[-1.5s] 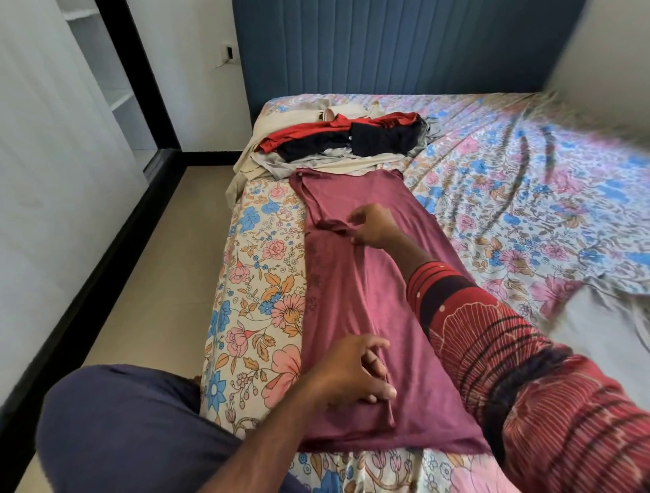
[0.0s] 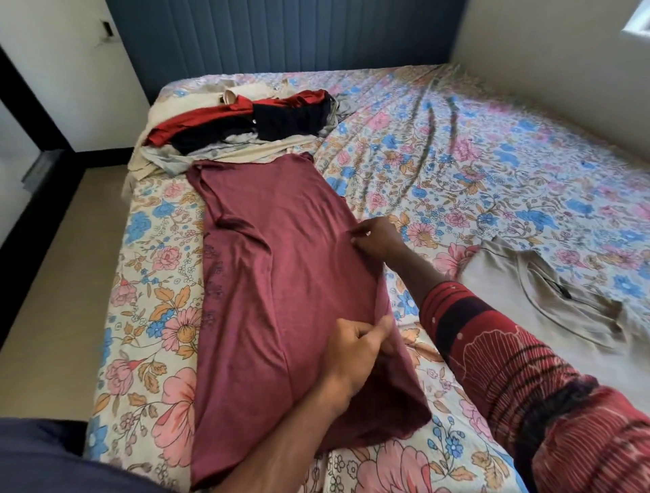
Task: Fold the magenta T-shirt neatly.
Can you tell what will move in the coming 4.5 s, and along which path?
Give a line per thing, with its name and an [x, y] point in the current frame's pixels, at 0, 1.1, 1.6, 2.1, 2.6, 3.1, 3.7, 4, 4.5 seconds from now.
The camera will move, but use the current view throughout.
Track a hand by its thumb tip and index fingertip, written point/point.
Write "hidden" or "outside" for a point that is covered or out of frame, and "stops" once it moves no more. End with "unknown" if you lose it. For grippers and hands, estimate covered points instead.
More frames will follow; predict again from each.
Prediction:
magenta T-shirt: [289, 295] [264, 292] [244, 314] [255, 308] [255, 310] [249, 266] [254, 254] stops
left hand: [400, 322]/[393, 354] [302, 420]/[294, 390] [267, 456]/[293, 412] [208, 411]/[232, 395] [201, 438]/[233, 424] [205, 311]/[205, 329] [189, 282]/[197, 308] [201, 287]/[199, 295] [216, 360]/[219, 311]
right hand: [358, 241]/[352, 231] [270, 250]/[262, 229] [273, 294]/[261, 291] [325, 362]/[291, 362] [359, 397]/[315, 393] [315, 289]/[329, 303] [320, 260]/[335, 260] [332, 266]/[340, 251] [325, 328]/[314, 297]

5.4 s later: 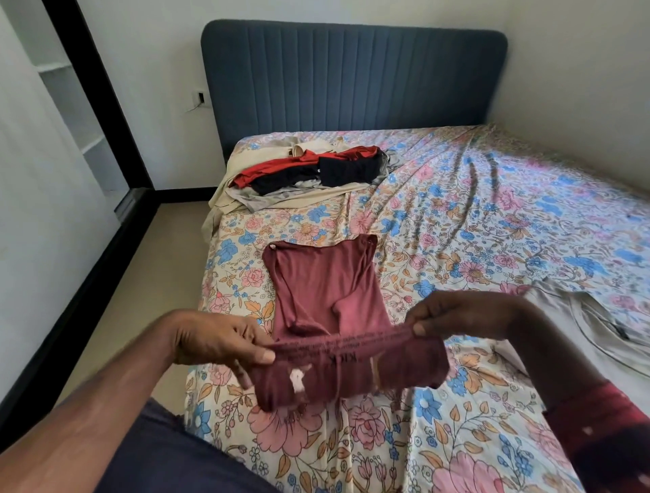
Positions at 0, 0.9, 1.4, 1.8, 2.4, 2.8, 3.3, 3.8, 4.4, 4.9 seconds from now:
magenta T-shirt: [335, 325] [328, 292] [339, 249] [356, 193] [330, 293] [332, 298] [334, 303] [330, 309] [333, 313] [339, 267]
left hand: [273, 362]/[282, 379] [283, 242]/[270, 242] [307, 213]/[309, 203] [303, 202]/[308, 190] [247, 305]/[255, 292] [277, 286]/[266, 310] [292, 288]/[283, 290] [364, 357]/[369, 388] [366, 342]/[361, 352] [326, 328]/[326, 326]
right hand: [412, 331]/[415, 348] [362, 236]/[371, 236] [381, 207]/[379, 201] [409, 222]/[404, 216] [377, 353]/[362, 343] [365, 320]/[376, 336] [371, 332]/[382, 326] [335, 272]/[318, 257] [300, 293]/[304, 284] [337, 231]/[352, 223]

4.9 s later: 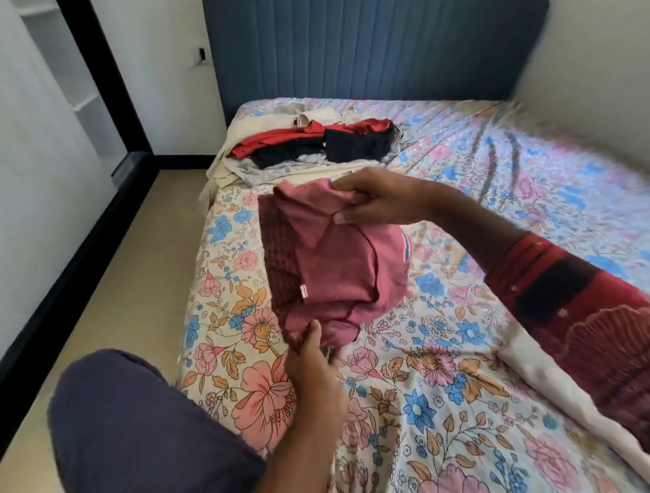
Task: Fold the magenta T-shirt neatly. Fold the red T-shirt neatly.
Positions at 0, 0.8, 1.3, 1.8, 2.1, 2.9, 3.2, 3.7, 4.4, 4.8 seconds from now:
magenta T-shirt: [335, 262] [647, 354] [638, 376] [649, 369] outside hidden hidden hidden hidden hidden
red T-shirt: [305, 132] [305, 132] [305, 132] [305, 132] [305, 132] [305, 132] [305, 132] [305, 132] [311, 145] [317, 122]
left hand: [318, 324]/[318, 321] [558, 255]/[568, 237] [625, 299]/[598, 282] [599, 285]/[574, 279] [525, 242]/[509, 251] [254, 171]/[251, 182] [203, 168]/[200, 178] [216, 87]/[210, 96] [306, 125]/[303, 131] [320, 145]/[323, 133]
right hand: [335, 221]/[354, 212] outside outside outside [568, 271]/[577, 273] [294, 177]/[301, 186] [235, 161]/[242, 169] [250, 101]/[260, 107] [366, 135]/[370, 134] [354, 133]/[349, 136]

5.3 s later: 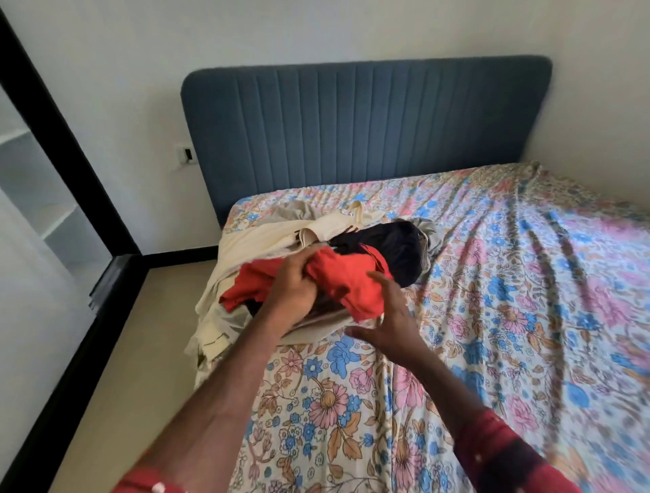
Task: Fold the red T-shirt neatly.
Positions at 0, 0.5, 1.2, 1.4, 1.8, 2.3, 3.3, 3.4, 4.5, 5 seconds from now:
red T-shirt: [330, 276] [281, 296] [305, 353] [280, 340] [304, 340] [304, 281] [277, 224] [284, 233] [327, 236] [358, 360]
left hand: [316, 273]/[339, 258] [276, 151]/[256, 195] [190, 213]/[206, 255] [226, 179]/[264, 201] [294, 215]/[330, 235] [274, 298]/[263, 265] outside/[27, 22] outside unknown
right hand: [348, 328]/[361, 288] [264, 325]/[286, 293] [325, 299]/[313, 259] [295, 345]/[266, 242] [243, 268]/[241, 212] [265, 68]/[333, 116] outside/[414, 19] [413, 34]/[396, 59] unknown

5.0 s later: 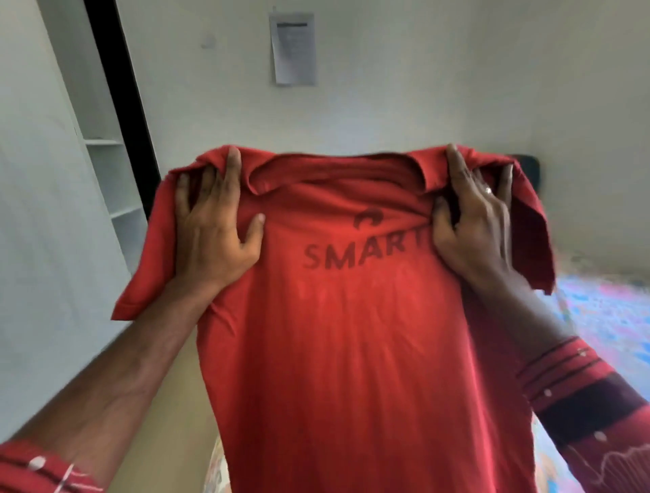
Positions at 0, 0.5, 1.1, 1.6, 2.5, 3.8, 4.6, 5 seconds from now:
red T-shirt: [350, 330] [363, 407] [358, 400] [359, 403] [359, 405] [366, 433] [362, 440] [356, 404]
left hand: [259, 214]/[225, 151] [295, 342]/[296, 296] [304, 328]/[293, 308] [273, 341]/[262, 340] [266, 330]/[260, 334] [263, 458]/[269, 469] [271, 471]/outside [277, 474]/[254, 475]
right hand: [444, 203]/[458, 145] [411, 316]/[407, 298] [400, 298]/[405, 301] [418, 335]/[422, 336] [435, 329]/[438, 331] [489, 486]/[500, 490] [386, 444]/[389, 416] [261, 364]/[251, 358]

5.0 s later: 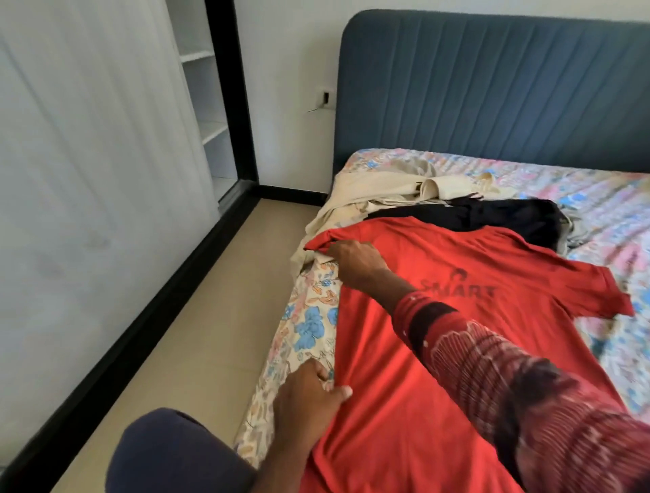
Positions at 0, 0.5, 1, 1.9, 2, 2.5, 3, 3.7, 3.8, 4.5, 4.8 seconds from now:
red T-shirt: [447, 335] [406, 337] [402, 316] [453, 316] [456, 316] [496, 319] [458, 362] [517, 395] [525, 395] [476, 350] [459, 320]
left hand: [351, 385]/[325, 376] [316, 277]/[314, 281] [326, 252]/[319, 249] [353, 326]/[338, 330] [352, 325]/[341, 324] [427, 350]/[417, 338] [406, 399]/[391, 376] outside/[432, 467] outside [439, 348]/[423, 273] [424, 311]/[414, 245]
right hand: [342, 262]/[330, 253] [332, 227]/[327, 222] [325, 211]/[328, 215] [318, 248]/[318, 241] [328, 236]/[326, 239] [426, 241]/[422, 244] [447, 264]/[471, 256] [430, 394]/[429, 380] [444, 404]/[442, 379] [465, 241]/[459, 243] [439, 223]/[451, 230]

